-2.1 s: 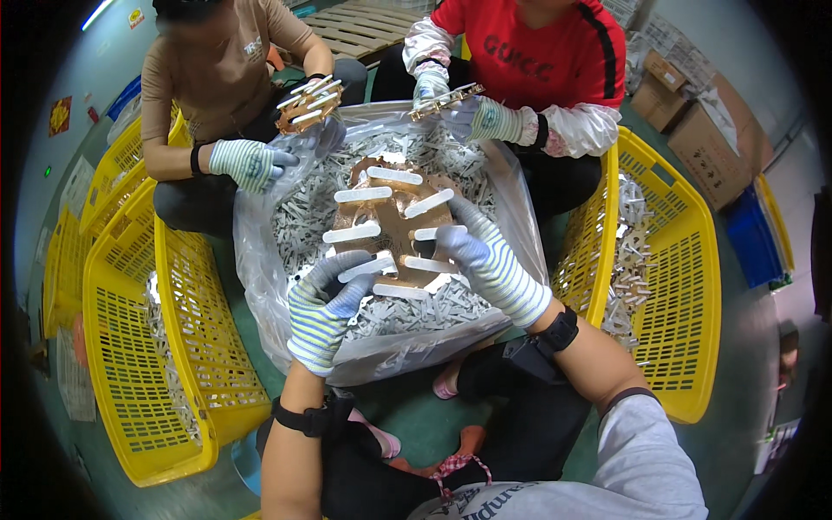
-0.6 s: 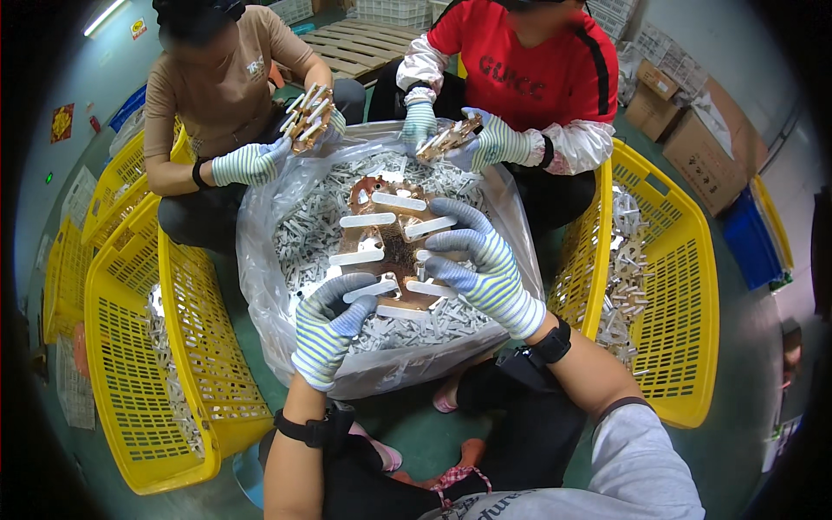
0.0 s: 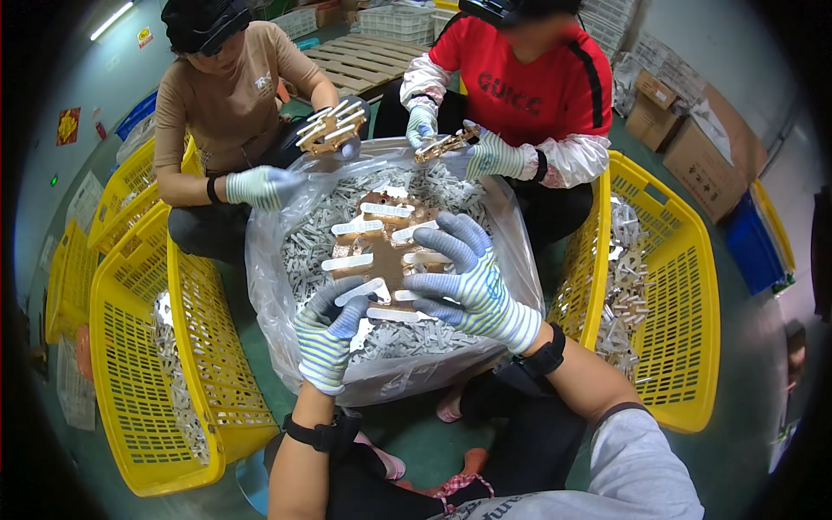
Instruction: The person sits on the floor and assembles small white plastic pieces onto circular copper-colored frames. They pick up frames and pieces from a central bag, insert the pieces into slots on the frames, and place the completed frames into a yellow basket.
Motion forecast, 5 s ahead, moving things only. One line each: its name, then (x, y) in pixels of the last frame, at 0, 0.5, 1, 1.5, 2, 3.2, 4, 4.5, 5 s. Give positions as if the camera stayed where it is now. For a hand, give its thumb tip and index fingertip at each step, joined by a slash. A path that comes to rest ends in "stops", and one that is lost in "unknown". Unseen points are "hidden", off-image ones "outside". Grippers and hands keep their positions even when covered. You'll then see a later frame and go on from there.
copper frame with white plastic pieces: (383, 257) (354, 266) (681, 229) hidden hidden hidden hidden hidden hidden
round copper frame with pegs: hidden hidden hidden hidden hidden hidden hidden (348, 376) (400, 328)
left hand: (365, 300)/(360, 283) (320, 303)/(322, 268) (298, 302)/(318, 265) (245, 307)/(254, 279) (146, 504)/(142, 487) outside (162, 481)/(149, 472) (336, 401)/(330, 367) (364, 293)/(375, 285)
right hand: (420, 305)/(415, 281) (412, 299)/(391, 272) (700, 241)/(692, 240) (656, 379)/(656, 377) (650, 351)/(651, 353) (686, 243)/(681, 243) (525, 373)/(488, 353) (422, 358)/(368, 340) (424, 287)/(409, 282)

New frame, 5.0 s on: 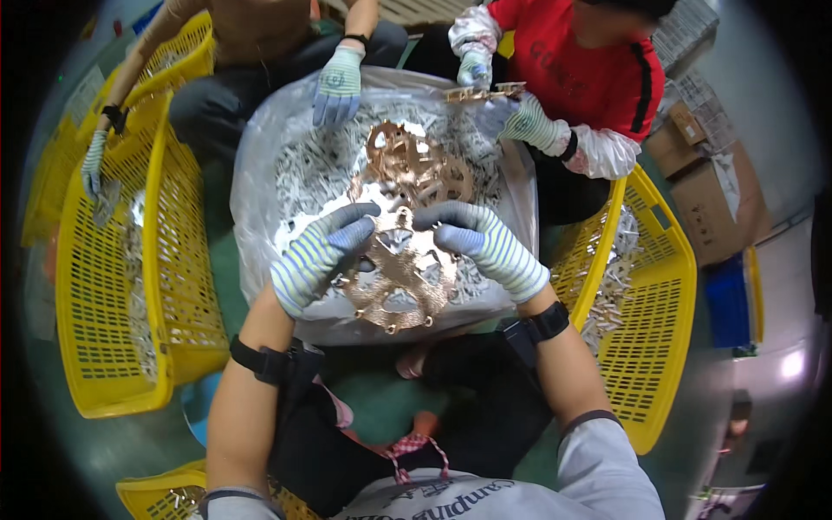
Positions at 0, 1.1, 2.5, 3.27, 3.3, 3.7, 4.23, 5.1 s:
round copper frame with pegs: (400, 270) (355, 211) (377, 249) (388, 251) (390, 249) (385, 246) (361, 231) (359, 235)
small white plastic piece: hidden hidden hidden (390, 230) (389, 231) (387, 239) (375, 227) (358, 209)
left hand: (370, 221)/(380, 216) (326, 195)/(331, 190) (380, 239)/(379, 238) (365, 236)/(375, 218) (366, 238)/(377, 218) (377, 245)/(380, 224) (354, 205)/(347, 201) (347, 208)/(347, 202)
right hand: (442, 231)/(422, 221) (426, 257)/(418, 251) (403, 240)/(396, 226) (401, 243)/(401, 230) (400, 245)/(399, 232) (396, 249)/(398, 237) (417, 233)/(412, 229) (433, 210)/(433, 202)

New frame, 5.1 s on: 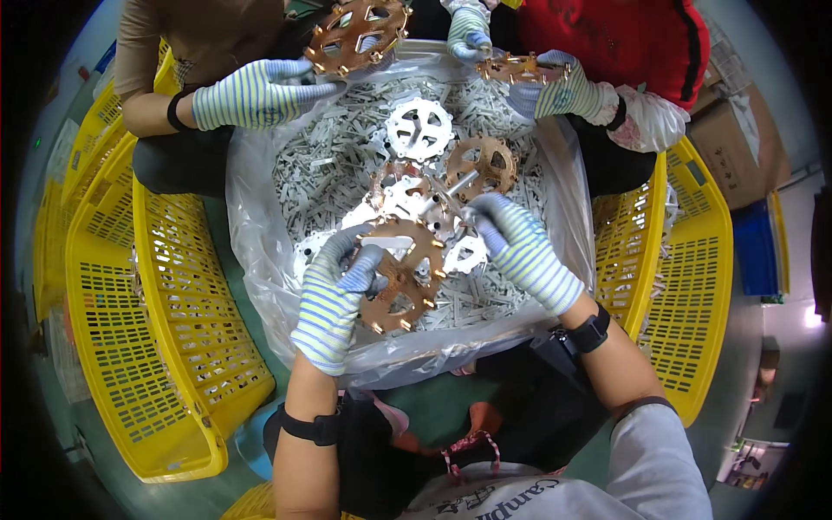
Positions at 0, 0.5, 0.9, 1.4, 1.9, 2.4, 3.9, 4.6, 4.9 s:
round copper frame with pegs: (395, 274) (427, 291) (425, 279) (434, 293) (433, 285) (432, 278) (391, 267) (394, 277) (429, 285)
small white plastic piece: (386, 242) (449, 256) (453, 244) hidden hidden hidden (418, 236) (417, 232) hidden
small white plastic piece: hidden hidden hidden hidden (430, 268) hidden (389, 253) (383, 250) (428, 253)
left hand: (374, 247)/(370, 231) (413, 268)/(405, 242) (397, 256)/(403, 244) (422, 265)/(423, 245) (423, 272)/(421, 248) (414, 267)/(419, 247) (377, 241)/(366, 232) (367, 257)/(366, 241) (424, 288)/(406, 247)
right hand: (477, 220)/(474, 208) (445, 275)/(449, 236) (465, 243)/(459, 210) (448, 281)/(441, 265) (450, 282)/(441, 264) (450, 280)/(443, 267) (458, 266)/(453, 254) (474, 248)/(464, 238) (485, 248)/(463, 223)

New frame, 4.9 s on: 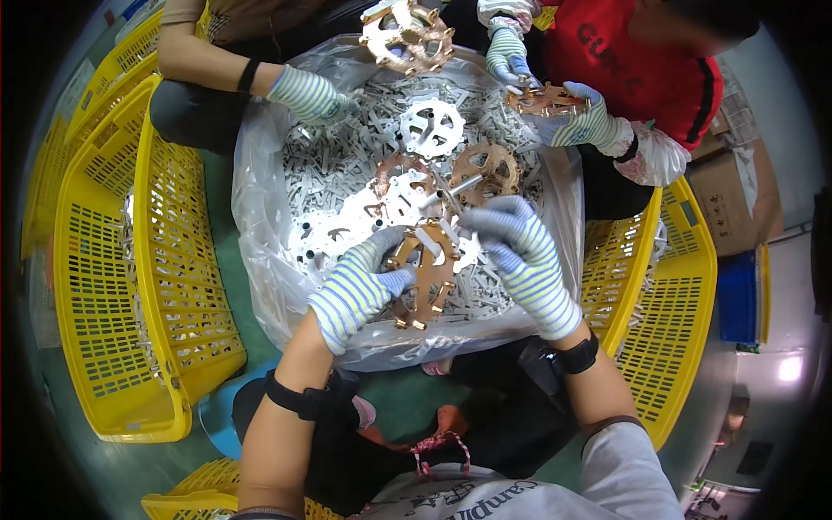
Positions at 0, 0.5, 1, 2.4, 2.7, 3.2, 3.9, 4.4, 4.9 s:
round copper frame with pegs: (424, 273) (434, 295) (437, 297) (433, 255) (419, 256) (385, 270) (424, 266) (435, 248) (432, 238)
left hand: (420, 274)/(406, 234) (432, 264)/(430, 249) (434, 266)/(437, 245) (434, 269)/(433, 242) (434, 249)/(421, 238) (387, 257)/(383, 237) (431, 265)/(427, 238) (450, 276)/(440, 236) (428, 242)/(415, 228)
right hand: (485, 243)/(468, 216) (456, 265)/(443, 240) (450, 260)/(440, 235) (445, 280)/(441, 259) (446, 263)/(449, 244) (450, 317)/(451, 302) (457, 268)/(451, 236) (452, 275)/(447, 251) (457, 266)/(459, 237)

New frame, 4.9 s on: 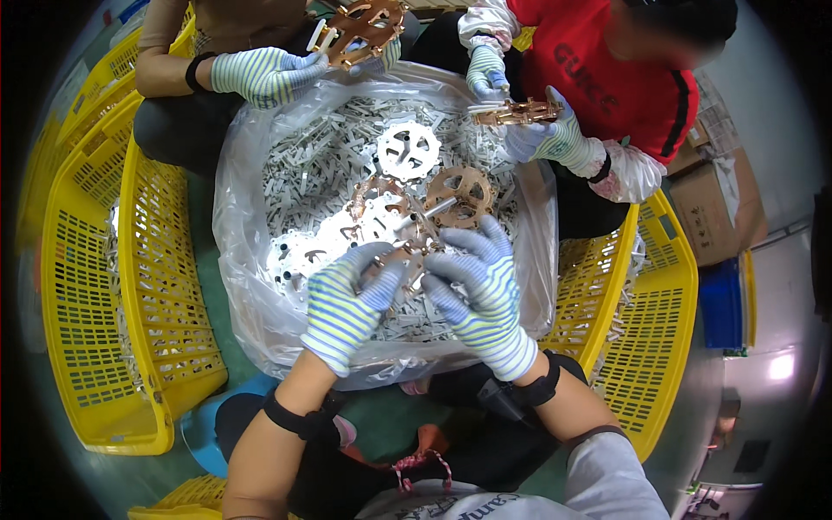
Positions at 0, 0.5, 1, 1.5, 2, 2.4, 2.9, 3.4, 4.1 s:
round copper frame with pegs: (403, 261) (413, 273) (408, 314) (415, 281) (353, 217) (347, 259) (393, 293) (390, 279) (411, 283)
small white plastic piece: hidden hidden hidden (458, 312) (350, 272) hidden hidden hidden hidden
small white plastic piece: hidden hidden hidden (453, 281) (377, 248) hidden hidden hidden hidden
small white plastic piece: hidden hidden (418, 278) (442, 249) (391, 221) hidden hidden hidden hidden
small white plastic piece: hidden (398, 282) (391, 293) (407, 244) (387, 187) hidden hidden hidden hidden
left hand: (399, 266)/(388, 252) (419, 294)/(408, 260) (388, 264)/(392, 260) (380, 249)/(379, 237) (310, 223)/(312, 212) (341, 253)/(329, 221) (397, 279)/(397, 258) (398, 282)/(396, 269) (397, 284)/(400, 255)
right hand: (428, 288)/(429, 261) (411, 312)/(417, 284) (433, 275)/(418, 246) (455, 243)/(441, 221) (422, 276)/(415, 266) (421, 323)/(421, 310) (441, 275)/(433, 260) (416, 290)/(411, 266) (416, 296)/(416, 274)

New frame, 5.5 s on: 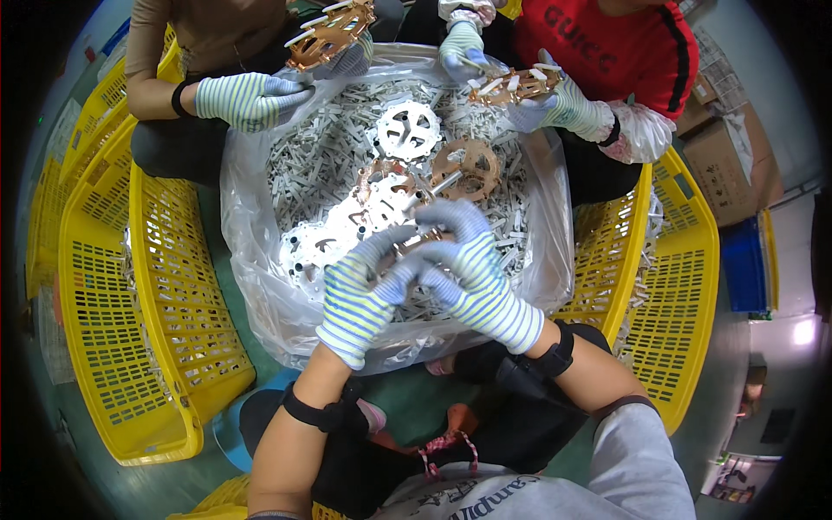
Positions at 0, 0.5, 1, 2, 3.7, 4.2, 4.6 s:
round copper frame with pegs: (413, 247) (385, 255) (393, 261) (419, 276) (382, 254) (374, 242) (367, 243)
small white plastic piece: hidden hidden (362, 267) hidden (355, 242) (348, 243) (341, 249)
small white plastic piece: hidden (365, 301) (353, 303) hidden (356, 269) (348, 270) (341, 278)
small white plastic piece: hidden (389, 296) (383, 305) (398, 316) (375, 300) (375, 296) (367, 300)
small white plastic piece: hidden (417, 277) (408, 296) (424, 311) (398, 283) stops
small white plastic piece: hidden hidden (431, 271) (442, 297) hidden hidden (404, 254)
left hand: (414, 256)/(402, 231) (350, 238)/(349, 219) (351, 237)/(353, 219) (406, 260)/(405, 235) (324, 218)/(346, 211) (329, 218)/(333, 212) (325, 226)/(330, 213)
right hand: (425, 274)/(422, 254) (452, 311)/(449, 302) (457, 250)/(450, 234) (430, 259)/(427, 243) (420, 301)/(412, 275) (421, 285)/(420, 266) (454, 316)/(451, 309)

